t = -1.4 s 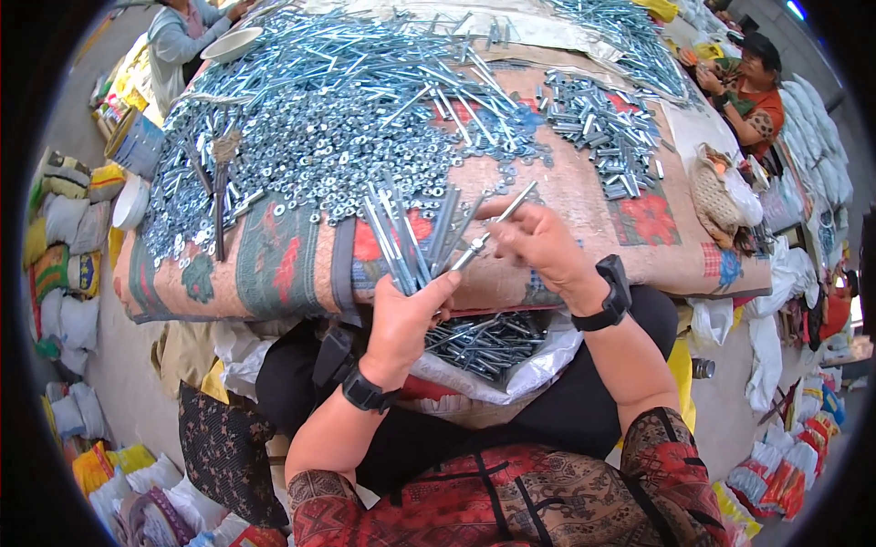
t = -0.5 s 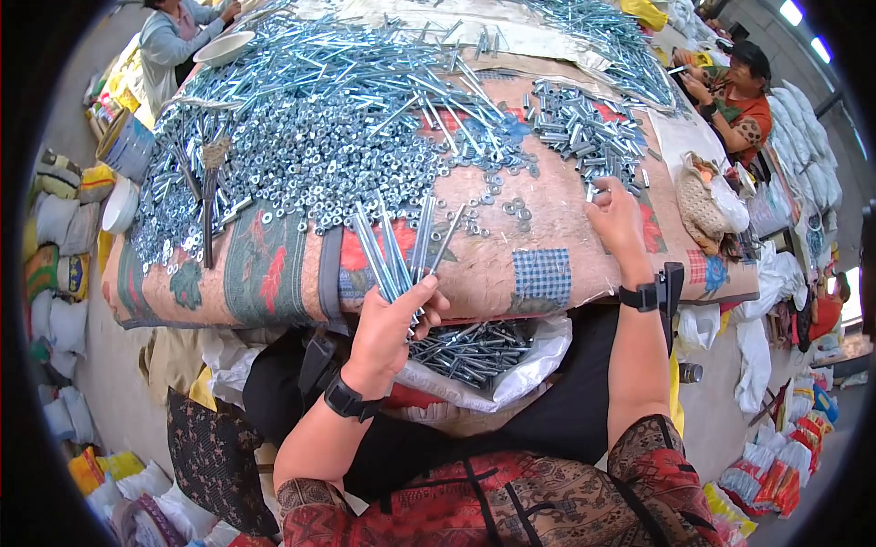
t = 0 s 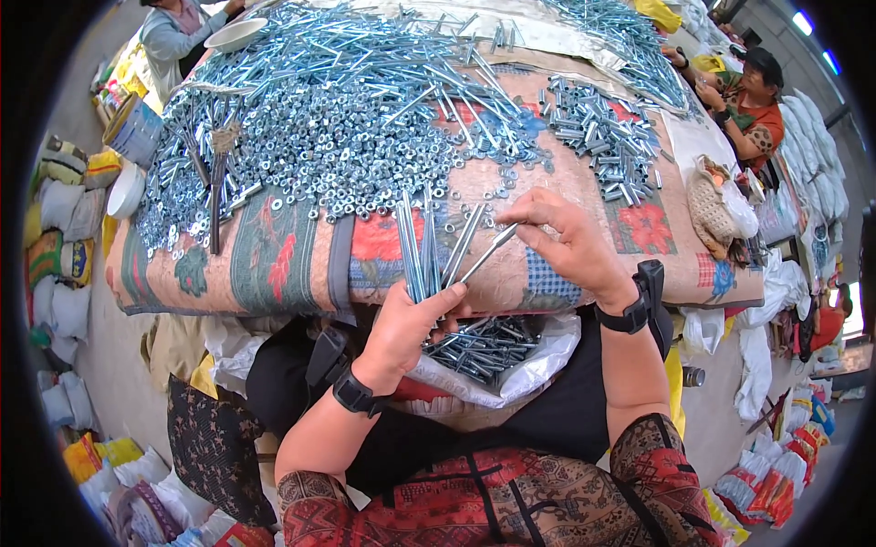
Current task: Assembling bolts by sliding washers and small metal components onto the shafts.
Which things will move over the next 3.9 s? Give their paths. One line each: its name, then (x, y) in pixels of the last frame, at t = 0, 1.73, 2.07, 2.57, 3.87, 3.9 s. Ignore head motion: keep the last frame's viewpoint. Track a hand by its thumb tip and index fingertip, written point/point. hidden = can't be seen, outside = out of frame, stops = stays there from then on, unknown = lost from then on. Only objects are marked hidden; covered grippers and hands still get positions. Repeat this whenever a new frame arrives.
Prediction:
bunch of long silver bolts: (424, 265) (380, 254) (405, 252) (402, 252) (390, 253) (392, 255)
long silver bolt: (485, 257) (435, 223) (470, 234) (468, 226) (454, 231) (458, 232)
left hand: (461, 287)/(461, 296) (416, 263)/(417, 262) (444, 270)/(444, 267) (443, 266)/(446, 266) (424, 268)/(426, 265) (428, 270)/(430, 268)
right hand: (520, 232)/(508, 218) (511, 195)/(510, 191) (508, 189)/(506, 179) (498, 197)/(504, 182) (480, 191)/(474, 182) (484, 192)/(477, 185)

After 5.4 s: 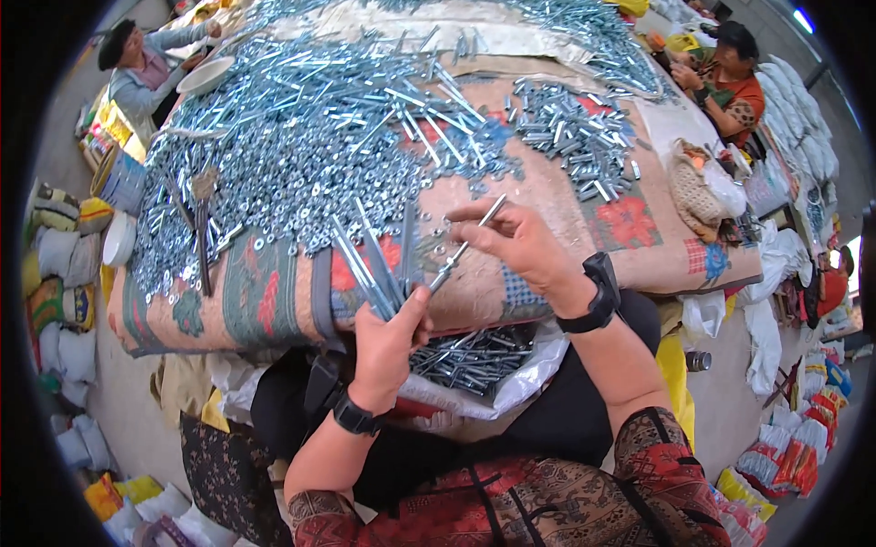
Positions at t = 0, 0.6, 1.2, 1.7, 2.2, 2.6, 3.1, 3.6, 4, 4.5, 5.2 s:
bunch of long silver bolts: (382, 279) (379, 285) (367, 279) (342, 278) (346, 288) (341, 292) (335, 312) (344, 313) (348, 307) (356, 297) (353, 260)
pile of short metal sleeves: (572, 135) (572, 135) (572, 135) (572, 135) (562, 138) (557, 136) (545, 171) (546, 157) (539, 151) (525, 157) (528, 175)
left hand: (422, 290)/(424, 296) (421, 296)/(425, 300) (402, 289)/(405, 300) (379, 265)/(384, 279) (383, 275)/(385, 271) (380, 279)/(382, 275) (379, 299)/(374, 282) (384, 295)/(380, 289) (390, 289)/(384, 281) (401, 279)/(398, 272) (390, 259)/(394, 262)
right hand: (463, 231)/(459, 230) (460, 241)/(452, 238) (551, 225)/(555, 214) (625, 137)/(633, 132) (583, 127)/(577, 123) (578, 141)/(564, 141) (597, 93)/(592, 100) (552, 107)/(548, 102) (558, 97)/(547, 97) (505, 118)/(494, 112) (480, 129)/(477, 112)

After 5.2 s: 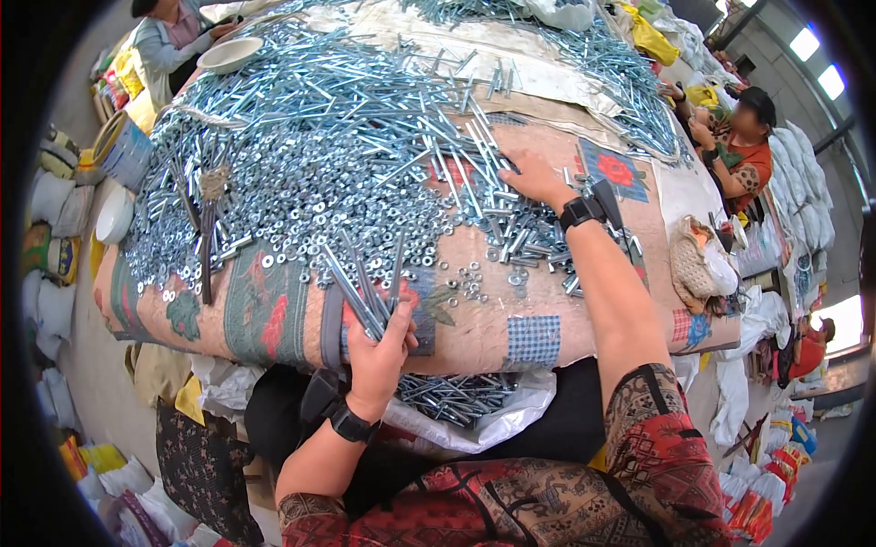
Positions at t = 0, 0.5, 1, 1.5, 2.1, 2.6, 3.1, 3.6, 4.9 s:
bunch of long silver bolts: (367, 301) (361, 308) (365, 321) (359, 330) (375, 352) (374, 351) (350, 349) (350, 348) (365, 346)
long silver bolt: hidden (389, 278) (405, 290) (411, 307) (438, 339) (434, 345) (394, 324) (394, 321) (419, 328)
long silver bolt: hidden hidden hidden hidden hidden (408, 329) (379, 322) (379, 319) (397, 322)
pile of short metal sleeves: (541, 230) (565, 232) (552, 250) stops
short metal sleeve: hidden hidden (447, 251) (442, 254) (490, 280) hidden hidden hidden hidden
left hand: (404, 306)/(406, 307) (393, 313)/(404, 315) (399, 324)/(404, 327) (395, 340)/(401, 340) (415, 368)/(415, 368) (411, 364)/(416, 364) (388, 360)/(391, 355) (386, 357)/(392, 355) (404, 361)/(404, 359)
right hand: (500, 172)/(499, 153) (473, 216)/(472, 204) (448, 257)/(459, 246) (453, 258)/(452, 244) (498, 279)/(495, 269) (429, 359)/(431, 350) (526, 274)/(530, 268) (522, 279)/(524, 275) (460, 292)/(454, 280)

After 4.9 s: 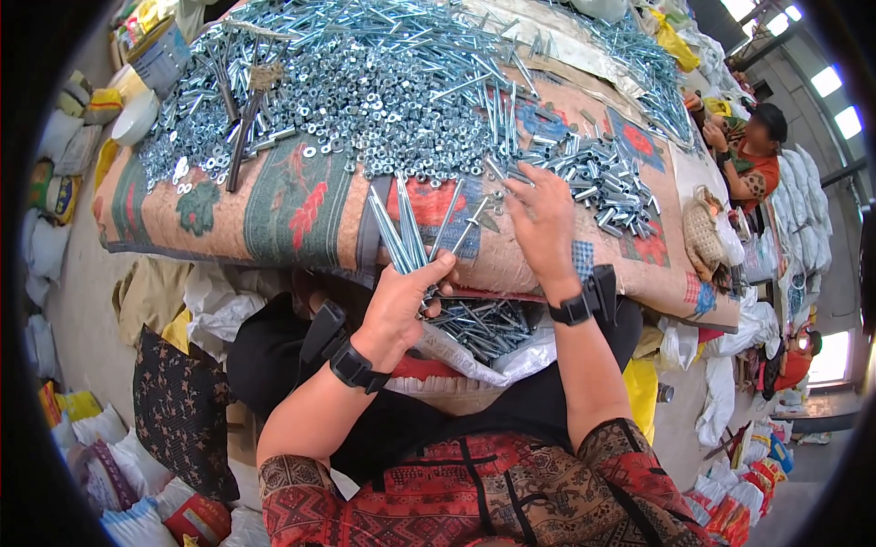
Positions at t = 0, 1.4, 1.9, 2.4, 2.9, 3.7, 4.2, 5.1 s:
long silver bolt: (468, 227) (502, 232) (498, 228) (496, 226) (498, 228) hidden hidden hidden
long silver bolt: (446, 219) (456, 225) (454, 222) (453, 222) (460, 218) (459, 226) (471, 234) (473, 239)
short metal sleeve: hidden hidden hidden hidden hidden hidden (507, 187) (454, 261)
right hand: (508, 203)/(505, 189) (509, 215)/(498, 214) (504, 217)/(496, 210) (502, 213)/(494, 207) (504, 219)/(490, 208) (502, 177)/(507, 162) (518, 184)/(511, 179) (546, 222)/(546, 216)

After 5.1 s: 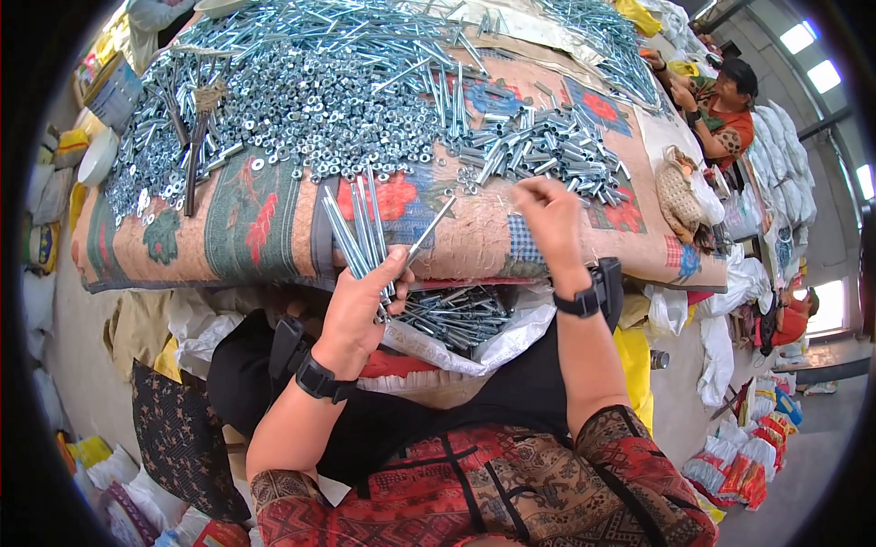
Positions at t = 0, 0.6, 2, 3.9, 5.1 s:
bunch of long silver bolts: (364, 241) (359, 237) (350, 239) (385, 229) (401, 244)
long silver bolt: (430, 228) (417, 211) (407, 203) (457, 213) (460, 269)
short metal sleeve: (412, 253) hidden hidden (430, 246) (458, 298)
left hand: (399, 252)/(406, 254) (397, 250)/(400, 240) (393, 243)/(395, 239) (421, 264)/(419, 265) (425, 272)/(421, 276)
right hand: (507, 201)/(508, 195) (480, 196)/(478, 180) (436, 157)/(433, 147) (460, 196)/(453, 195) (467, 266)/(470, 252)

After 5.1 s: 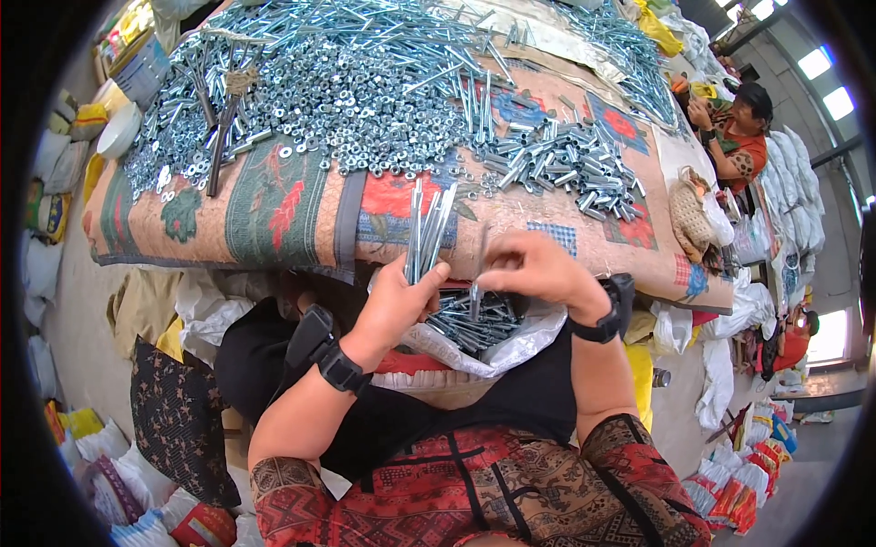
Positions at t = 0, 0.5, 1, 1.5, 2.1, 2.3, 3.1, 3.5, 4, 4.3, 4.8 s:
bunch of long silver bolts: (424, 242) (422, 246) (427, 248) (406, 235) (388, 233) (389, 234) (397, 238) (385, 230) (404, 237) (401, 234) (397, 233)
long silver bolt: hidden (459, 231) (482, 239) (467, 208) (449, 204) (449, 206) (457, 212) (445, 203) (476, 230) stops
short metal sleeve: hidden (546, 159) (504, 209) (443, 247) (431, 240) (431, 242) (439, 249) (428, 241) (449, 260) (446, 256) (449, 250)
left hand: (445, 271)/(441, 275) (450, 274)/(449, 276) (454, 274)/(458, 274) (435, 256)/(438, 255) (420, 249)/(424, 246) (420, 252)/(425, 249) (428, 257)/(431, 253) (419, 251)/(421, 250) (437, 268)/(437, 264) (437, 267)/(434, 260) (437, 262)/(435, 256)
right hand: (487, 268)/(490, 256) (540, 169)/(542, 159) (508, 215)/(499, 209) (536, 192)/(538, 181) (493, 197)/(495, 186) (494, 195)/(498, 187) (497, 176)/(493, 162) (474, 171)/(474, 159) (513, 200)/(508, 179) (466, 241)/(461, 230) (482, 205)/(475, 202)

